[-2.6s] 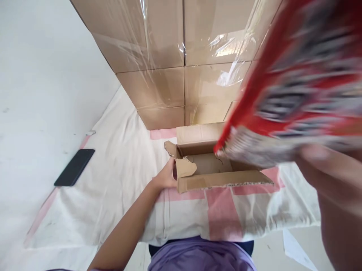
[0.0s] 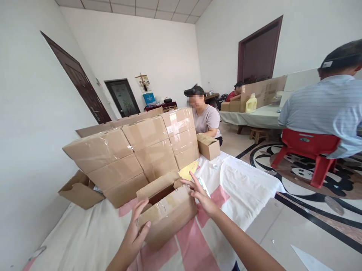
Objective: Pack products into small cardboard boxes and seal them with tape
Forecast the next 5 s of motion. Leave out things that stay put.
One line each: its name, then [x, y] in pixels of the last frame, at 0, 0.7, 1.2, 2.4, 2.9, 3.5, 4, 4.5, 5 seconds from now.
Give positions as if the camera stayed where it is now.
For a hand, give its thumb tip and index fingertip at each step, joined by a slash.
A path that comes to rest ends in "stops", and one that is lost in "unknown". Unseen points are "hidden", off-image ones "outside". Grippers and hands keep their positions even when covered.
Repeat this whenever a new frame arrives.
small cardboard box with old tape: [166, 211] [168, 210] [168, 207] [154, 206] stops
left hand: [148, 220]/[145, 201] [154, 218]/[153, 204] [161, 218]/[165, 203] unknown
right hand: [192, 194]/[189, 171] [184, 188]/[178, 184] [185, 185]/[180, 189] unknown

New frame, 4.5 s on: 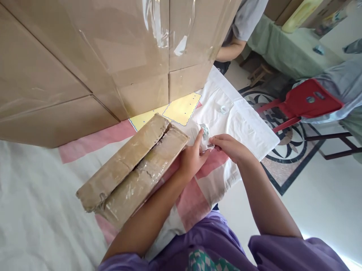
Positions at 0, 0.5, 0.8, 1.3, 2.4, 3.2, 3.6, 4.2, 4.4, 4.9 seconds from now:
white tape dispenser: [204, 138] [203, 134] [203, 134] [206, 136] [207, 137] [206, 137] [209, 138] [206, 135] [210, 132] [222, 142]
strip of clear tape: hidden hidden hidden [211, 148] [209, 153] [210, 152] [210, 163] [190, 202] [174, 215] [161, 229]
left hand: [210, 150]/[202, 130] [209, 151]/[205, 131] [210, 151]/[206, 132] [210, 150]/[204, 132] [209, 151]/[205, 132] [205, 151]/[205, 133] [214, 162]/[211, 165] [188, 203]/[188, 210] [176, 213]/[176, 220] [151, 234]/[163, 226]
right hand: [207, 140]/[215, 148] [209, 141]/[215, 148] [210, 143]/[211, 148] [213, 145]/[215, 153] [211, 147]/[213, 160] [211, 150]/[212, 162] [212, 166]/[211, 174] [201, 147]/[211, 131] [209, 143]/[215, 125] [211, 155]/[217, 134]

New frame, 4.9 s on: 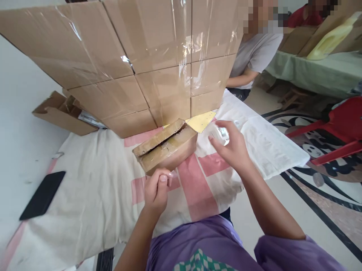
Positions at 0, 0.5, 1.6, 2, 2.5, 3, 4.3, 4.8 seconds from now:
strip of clear tape: [170, 177] [170, 160] [168, 136] [169, 134] [171, 139] [169, 142] stops
left hand: [164, 175]/[172, 178] [159, 157]/[157, 153] [168, 159]/[168, 144] [173, 157]/[165, 150] [171, 157]/[162, 147] [172, 157]/[163, 148] [172, 156]/[165, 149] [172, 156]/[165, 150]
right hand: [209, 140]/[213, 126] [184, 162]/[184, 167] [171, 133]/[174, 135] [172, 127]/[176, 131] [172, 129]/[177, 133] [171, 139]/[174, 139] [170, 134]/[172, 137] [171, 138]/[171, 139]

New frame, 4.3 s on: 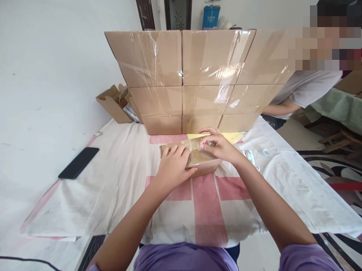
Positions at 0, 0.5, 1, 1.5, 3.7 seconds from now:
left hand: [193, 166]/[189, 158] [194, 166]/[189, 159] [193, 168]/[189, 159] [194, 167]/[190, 160] [152, 148]/[146, 137]
right hand: [199, 146]/[200, 148] [197, 148]/[197, 149] [197, 149]/[197, 150] [199, 150]/[198, 140] [183, 135]/[182, 130]

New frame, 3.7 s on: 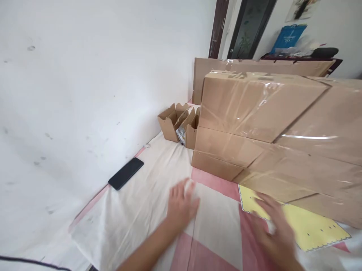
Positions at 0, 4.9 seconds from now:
small cardboard box with notched flaps: [171, 124] outside
left hand: [195, 197]/[194, 182] [214, 205]/[213, 194]
right hand: [248, 210]/[246, 199] outside

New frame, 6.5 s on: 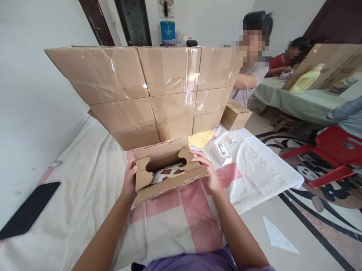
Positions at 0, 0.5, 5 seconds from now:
left hand: [139, 164]/[141, 157] [138, 165]/[141, 165] [229, 163]/[222, 145]
right hand: [204, 162]/[190, 162] [194, 164]/[193, 151] unknown

